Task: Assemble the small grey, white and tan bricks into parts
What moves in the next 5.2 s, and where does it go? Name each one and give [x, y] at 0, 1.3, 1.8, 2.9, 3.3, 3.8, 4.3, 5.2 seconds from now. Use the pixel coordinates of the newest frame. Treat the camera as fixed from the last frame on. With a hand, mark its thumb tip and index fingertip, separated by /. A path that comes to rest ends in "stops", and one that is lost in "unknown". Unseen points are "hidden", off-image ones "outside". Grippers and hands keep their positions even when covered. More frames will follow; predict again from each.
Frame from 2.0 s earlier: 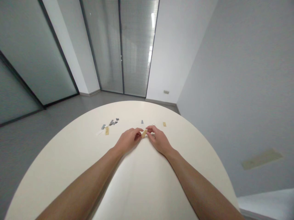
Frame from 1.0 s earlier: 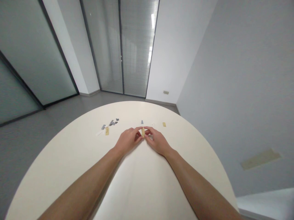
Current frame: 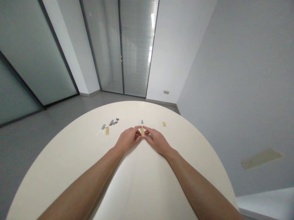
left hand: [141, 137]/[143, 129] [139, 134]/[140, 131] [138, 136]/[141, 133] [138, 135]/[139, 134] [138, 135]/[140, 136] [139, 135]/[139, 138] [138, 136]/[139, 135] [139, 134]/[140, 133]
right hand: [144, 137]/[142, 127] [148, 133]/[145, 130] [149, 132]/[146, 129] [148, 135]/[145, 134] stops

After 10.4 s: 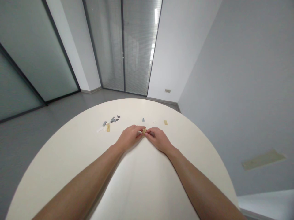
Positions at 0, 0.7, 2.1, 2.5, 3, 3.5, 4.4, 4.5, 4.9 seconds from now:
tan flat brick: [144, 131] [144, 132] [146, 132] [147, 134] [148, 136] [150, 133] [158, 125] stops
left hand: [143, 134]/[145, 130] [140, 133]/[144, 129] [142, 135]/[145, 135] [143, 135]/[145, 136] stops

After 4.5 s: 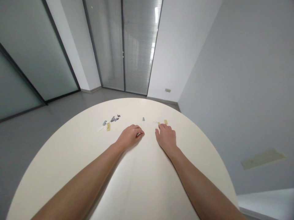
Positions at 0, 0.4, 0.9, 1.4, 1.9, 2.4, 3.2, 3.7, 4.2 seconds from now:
left hand: [142, 134]/[144, 136] [142, 134]/[144, 136] [142, 134]/[144, 136] [142, 134]/[144, 136] [143, 134]/[144, 136] [143, 134]/[144, 136] [142, 133]/[143, 136] [131, 128]/[127, 122] [129, 127]/[122, 120]

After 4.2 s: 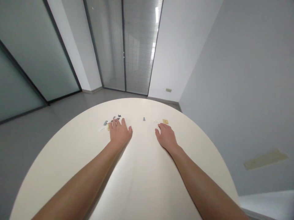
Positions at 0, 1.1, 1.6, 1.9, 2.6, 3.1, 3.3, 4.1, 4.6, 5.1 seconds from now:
left hand: [129, 127]/[123, 120] [135, 129]/[137, 129] [140, 133]/[146, 130] [141, 133]/[146, 130] [140, 131]/[142, 131] stops
right hand: [157, 129]/[158, 125] [157, 129]/[158, 125] [150, 132]/[147, 130] [148, 132]/[146, 133] stops

